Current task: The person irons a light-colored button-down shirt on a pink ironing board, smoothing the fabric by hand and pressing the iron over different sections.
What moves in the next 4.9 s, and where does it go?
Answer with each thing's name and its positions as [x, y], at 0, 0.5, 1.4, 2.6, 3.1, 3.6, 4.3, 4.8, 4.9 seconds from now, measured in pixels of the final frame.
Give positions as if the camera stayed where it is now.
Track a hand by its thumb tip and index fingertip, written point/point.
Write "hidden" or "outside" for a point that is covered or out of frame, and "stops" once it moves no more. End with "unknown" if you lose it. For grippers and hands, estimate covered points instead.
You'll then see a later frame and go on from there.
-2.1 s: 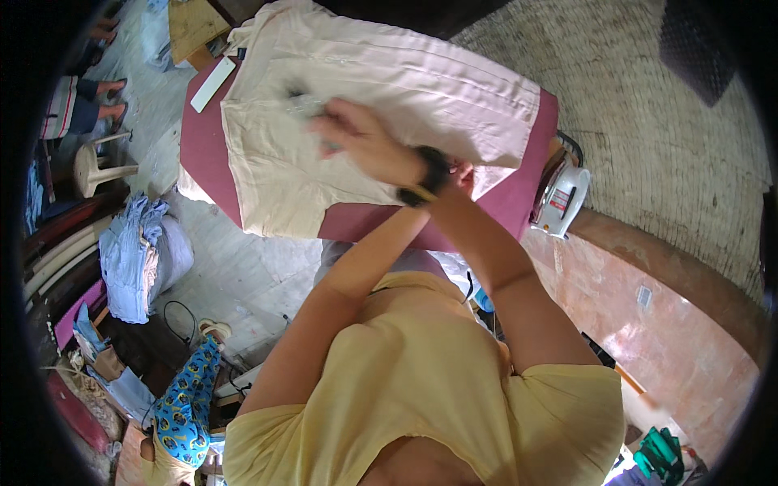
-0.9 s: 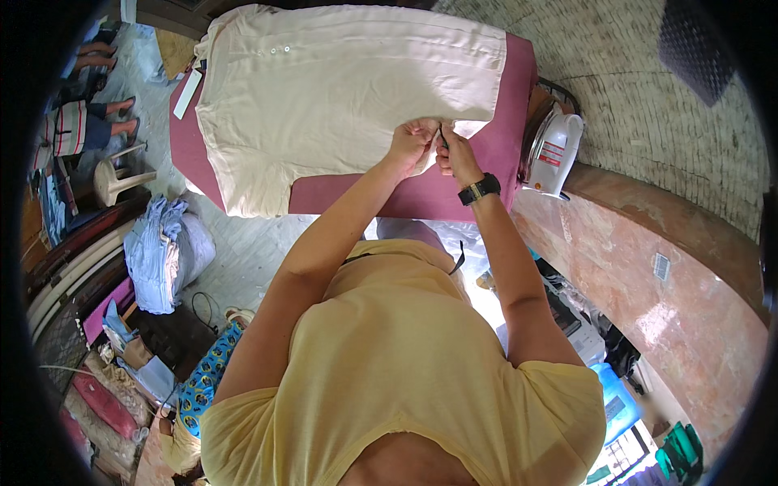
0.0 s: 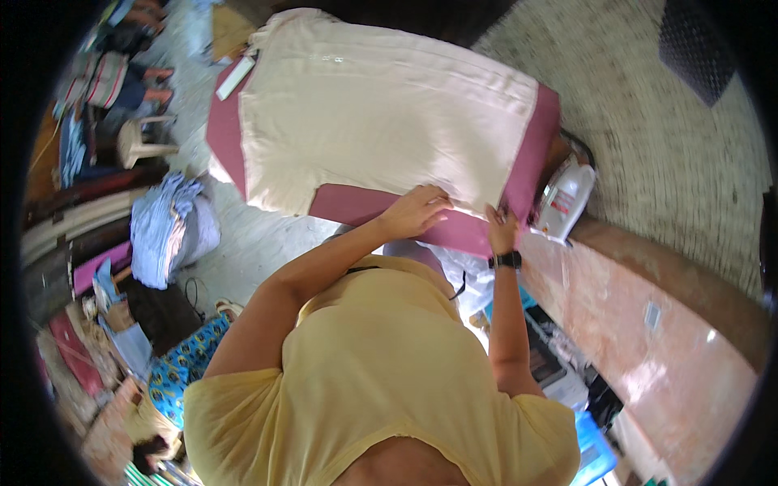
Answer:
white and light blue clothes iron: [564, 200] [564, 200] [564, 200] [564, 200] [540, 163] [491, 215] [510, 174] [517, 171] [517, 161]
cream button-down shirt: [377, 115] [334, 112] [367, 115] [396, 113] [396, 113] [396, 113] [399, 125] stops
small black thread snips: [502, 213] [272, 139] [225, 124] stops
left hand: [441, 220]/[446, 207] [268, 140]/[281, 135] [272, 147]/[260, 144] [477, 222]/[496, 196] [460, 253]/[482, 236] [459, 145]/[476, 137] [519, 115]/[528, 108] [514, 113]/[527, 108] [513, 111]/[526, 107]
right hand: [486, 206]/[495, 209] [283, 142]/[279, 128] [494, 203]/[510, 210] [554, 198]/[574, 208] [537, 139]/[555, 153] [488, 205]/[505, 216] [507, 163]/[520, 183] [514, 156]/[526, 177] [516, 150]/[527, 172]

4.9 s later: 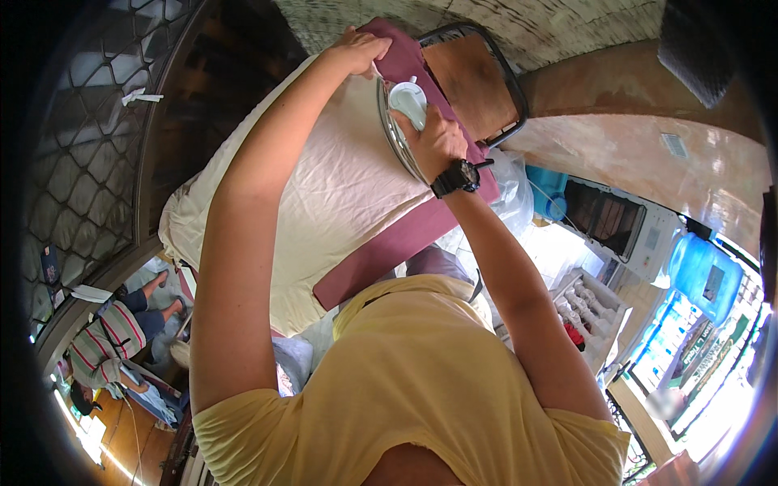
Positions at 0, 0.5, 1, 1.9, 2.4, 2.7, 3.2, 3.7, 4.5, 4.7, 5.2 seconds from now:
white and light blue clothes iron: [408, 124] [406, 127] [441, 178] [383, 129] [364, 132] [341, 143] [234, 256] [228, 281] stops
cream button-down shirt: [311, 182] [312, 178] [319, 183] [290, 193] [282, 197] [283, 199] [279, 240] [269, 261] [270, 263] [269, 267] [265, 272]
left hand: [367, 76]/[372, 60] [365, 77]/[365, 60] [364, 69]/[363, 52] [265, 158]/[252, 152] [224, 274]/[213, 288] [213, 267]/[213, 277] [214, 274]/[208, 283] [214, 283]/[215, 287] [244, 293]/[245, 300] [241, 295]/[244, 298] [242, 299]/[238, 296]
right hand: [395, 119]/[429, 117] [392, 119]/[425, 117] [428, 182]/[453, 173] [367, 143]/[383, 104] [355, 143]/[360, 108] [323, 132]/[338, 122] [215, 260]/[230, 238] [219, 297]/[222, 261] [216, 303]/[221, 268] stops

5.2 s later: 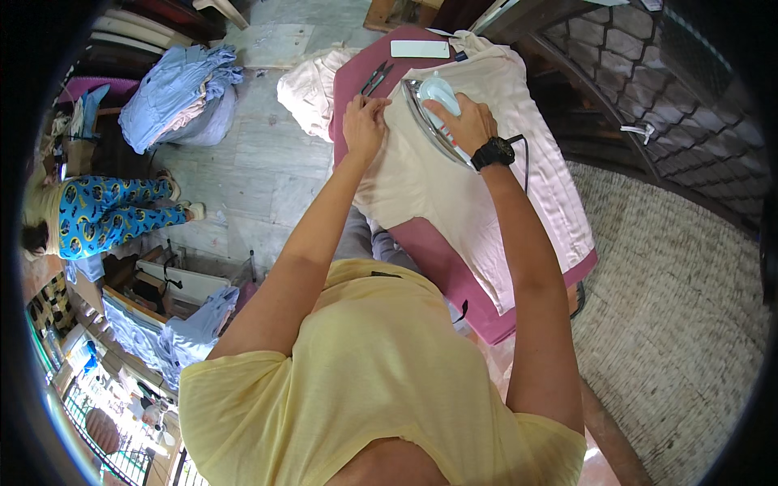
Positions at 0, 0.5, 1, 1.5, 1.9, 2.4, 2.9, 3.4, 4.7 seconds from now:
white and light blue clothes iron: [438, 117] [422, 101] [411, 103] [416, 105] [415, 105] [411, 111] [408, 114] [442, 145] [430, 125]
cream button-down shirt: [464, 182] [455, 176] [454, 172] [454, 171] [453, 174] [454, 176] [453, 175] [463, 187] [472, 169]
small black thread snips: [376, 79] [376, 79] [376, 79] [367, 59] [363, 65] stops
left hand: [380, 108]/[385, 104] [377, 109]/[372, 108] [370, 111]/[360, 106] [362, 70]/[351, 61] [380, 106]/[372, 106] [364, 120]/[340, 112] [369, 124]/[338, 118] [379, 116]/[362, 112] [370, 115]/[361, 115]
right hand: [426, 104]/[452, 109] [405, 92]/[438, 93] [394, 98]/[427, 94] [398, 97]/[432, 97] [396, 97]/[430, 94] [391, 108]/[421, 97] [390, 112]/[420, 100] [428, 142]/[450, 136] [415, 111]/[442, 115]

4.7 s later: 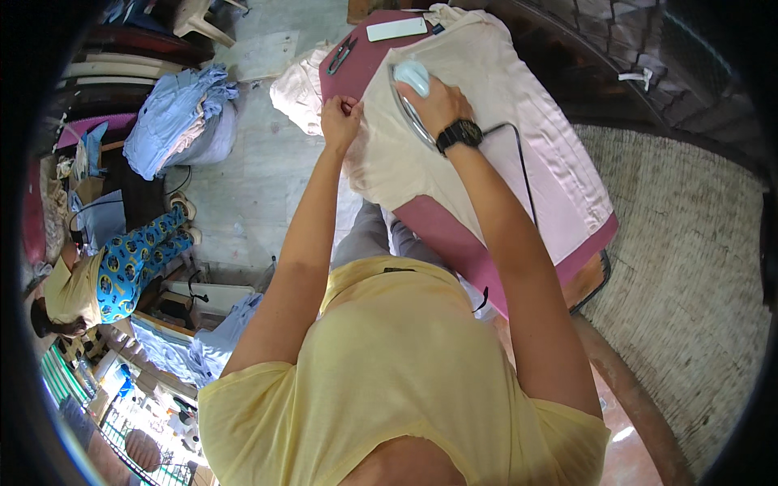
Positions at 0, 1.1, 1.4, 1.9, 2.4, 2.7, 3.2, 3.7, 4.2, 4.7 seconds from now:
white and light blue clothes iron: [417, 102] [462, 202] [464, 206] [479, 216] [555, 291] [531, 265] [500, 246] [493, 243] [552, 250] [527, 247]
cream button-down shirt: [468, 140] [474, 147] [474, 150] [489, 160] [491, 166] [491, 164] [482, 156] [492, 163] [492, 159] [488, 158]
left hand: [361, 104]/[351, 106] [391, 201]/[398, 191] [392, 200]/[396, 191] [388, 196]/[394, 188] [361, 121]/[337, 103] [369, 113]/[351, 108] [369, 114]/[352, 116] [370, 113]/[351, 119] [370, 112]/[349, 112] [367, 111]/[346, 111]
right hand: [398, 91]/[428, 91] [444, 225]/[464, 201] [445, 229]/[466, 207] [459, 231]/[479, 214] [562, 286]/[561, 284] [528, 267]/[538, 262] [493, 253]/[493, 251] [476, 246]/[478, 251] [552, 253]/[551, 254] [521, 246]/[520, 247]

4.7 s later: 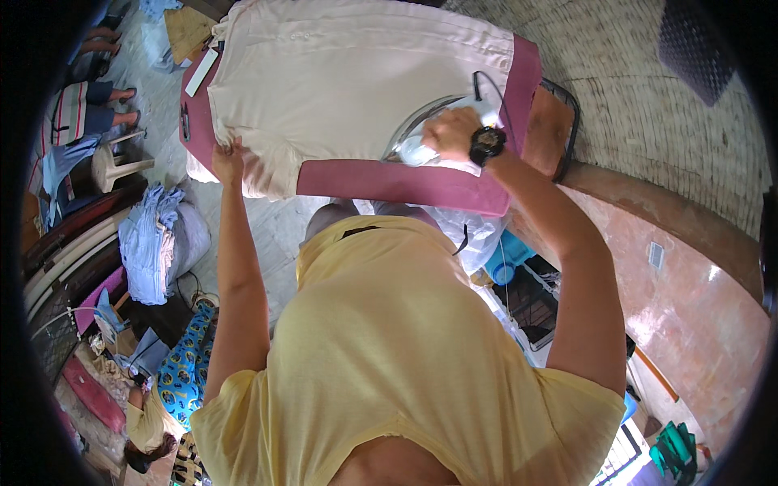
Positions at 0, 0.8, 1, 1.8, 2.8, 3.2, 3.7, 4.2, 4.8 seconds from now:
white and light blue clothes iron: [438, 131] [405, 150] [444, 123] [486, 113] [427, 88] [306, 73] [430, 92] [452, 113] [494, 140]
left hand: [240, 136]/[228, 148] [241, 135]/[230, 146] [241, 134]/[229, 147] [242, 134]/[231, 149] [286, 105]/[267, 89] [282, 106]/[264, 92] [276, 107]/[260, 98] [275, 107]/[260, 97] [422, 147]/[436, 124]
right hand: [426, 134]/[434, 136] [398, 166]/[410, 164] [440, 139]/[448, 138] [485, 100]/[493, 105] [409, 94]/[427, 75] [293, 55]/[310, 64] [433, 90]/[440, 93] [450, 109]/[453, 111] [513, 122]/[513, 133]

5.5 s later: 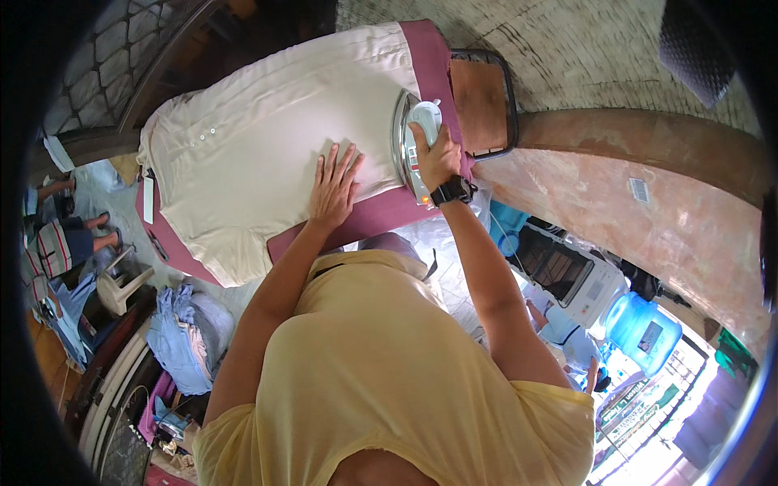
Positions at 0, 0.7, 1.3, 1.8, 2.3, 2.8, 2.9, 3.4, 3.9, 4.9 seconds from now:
white and light blue clothes iron: [421, 143] [394, 126] [202, 188] [237, 203] [260, 194] [255, 190] [261, 198] [273, 195] [281, 212] [266, 225]
left hand: [358, 182]/[362, 154] [264, 195]/[252, 177] [209, 246]/[197, 240] [207, 243]/[193, 251] [273, 254]/[267, 254] [274, 251]/[268, 254] [274, 252]/[268, 254] [274, 251]/[267, 253] [262, 249]/[256, 250] [234, 235]/[235, 233]
right hand: [410, 133]/[438, 138] [383, 132]/[395, 111] [183, 197]/[203, 175] [219, 205]/[236, 187] [250, 202]/[264, 191] [242, 196]/[257, 184] [247, 201]/[262, 189] [268, 200]/[281, 190] [261, 214]/[287, 197] [249, 241]/[271, 227]

